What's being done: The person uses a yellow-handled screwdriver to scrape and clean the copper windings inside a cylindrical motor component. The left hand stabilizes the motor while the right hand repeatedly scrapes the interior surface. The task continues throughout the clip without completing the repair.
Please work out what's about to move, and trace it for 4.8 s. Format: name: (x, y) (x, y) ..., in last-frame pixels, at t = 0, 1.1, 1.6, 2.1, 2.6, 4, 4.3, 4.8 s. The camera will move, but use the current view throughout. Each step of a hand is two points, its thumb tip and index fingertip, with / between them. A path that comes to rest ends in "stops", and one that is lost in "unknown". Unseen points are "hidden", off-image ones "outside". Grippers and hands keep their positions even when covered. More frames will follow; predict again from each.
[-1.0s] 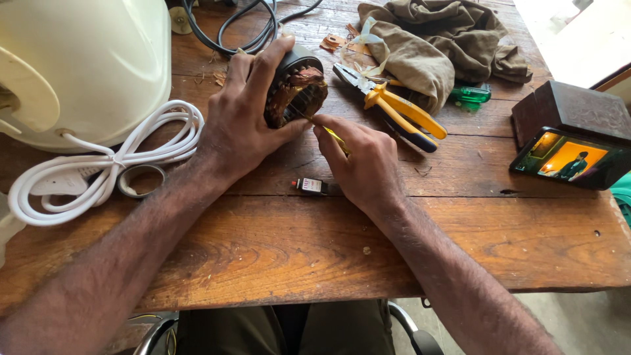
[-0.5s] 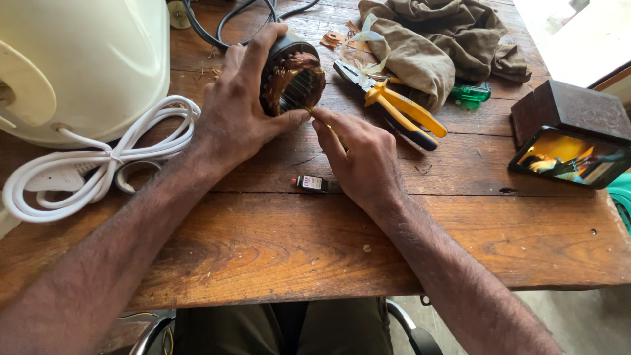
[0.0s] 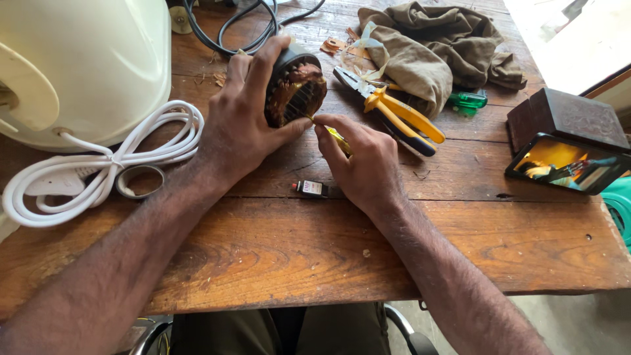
left hand: (312, 120)/(284, 39) (311, 126)/(292, 46) (311, 126)/(293, 46) (311, 127)/(293, 48) (310, 129)/(294, 49) (313, 129)/(298, 51) (312, 128)/(300, 51) (313, 123)/(288, 44)

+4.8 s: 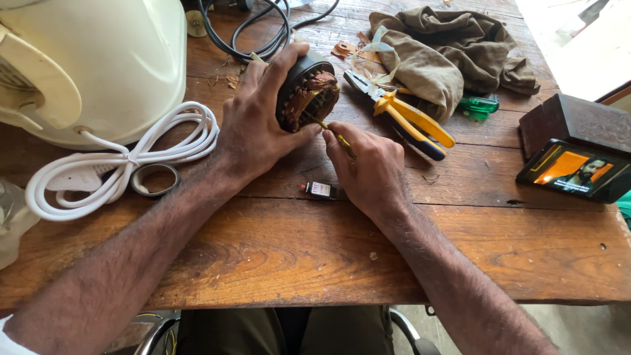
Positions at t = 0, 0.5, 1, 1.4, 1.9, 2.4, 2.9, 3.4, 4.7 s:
yellow-handled screwdriver: (339, 138) (339, 136) (340, 136) (341, 136) (365, 122) (381, 111) (377, 114) stops
left hand: (323, 126)/(302, 49) (323, 123)/(297, 44) (323, 124)/(298, 42) (323, 121)/(294, 43) (315, 122)/(306, 50) (318, 117)/(308, 49) (313, 120)/(306, 50) stops
right hand: (325, 138)/(331, 129) (326, 136)/(331, 124) (327, 135)/(332, 123) (327, 132)/(333, 123) (355, 116)/(358, 112) (389, 97)/(388, 111) (379, 98)/(382, 111) (374, 101)/(379, 115) (374, 102)/(379, 116)

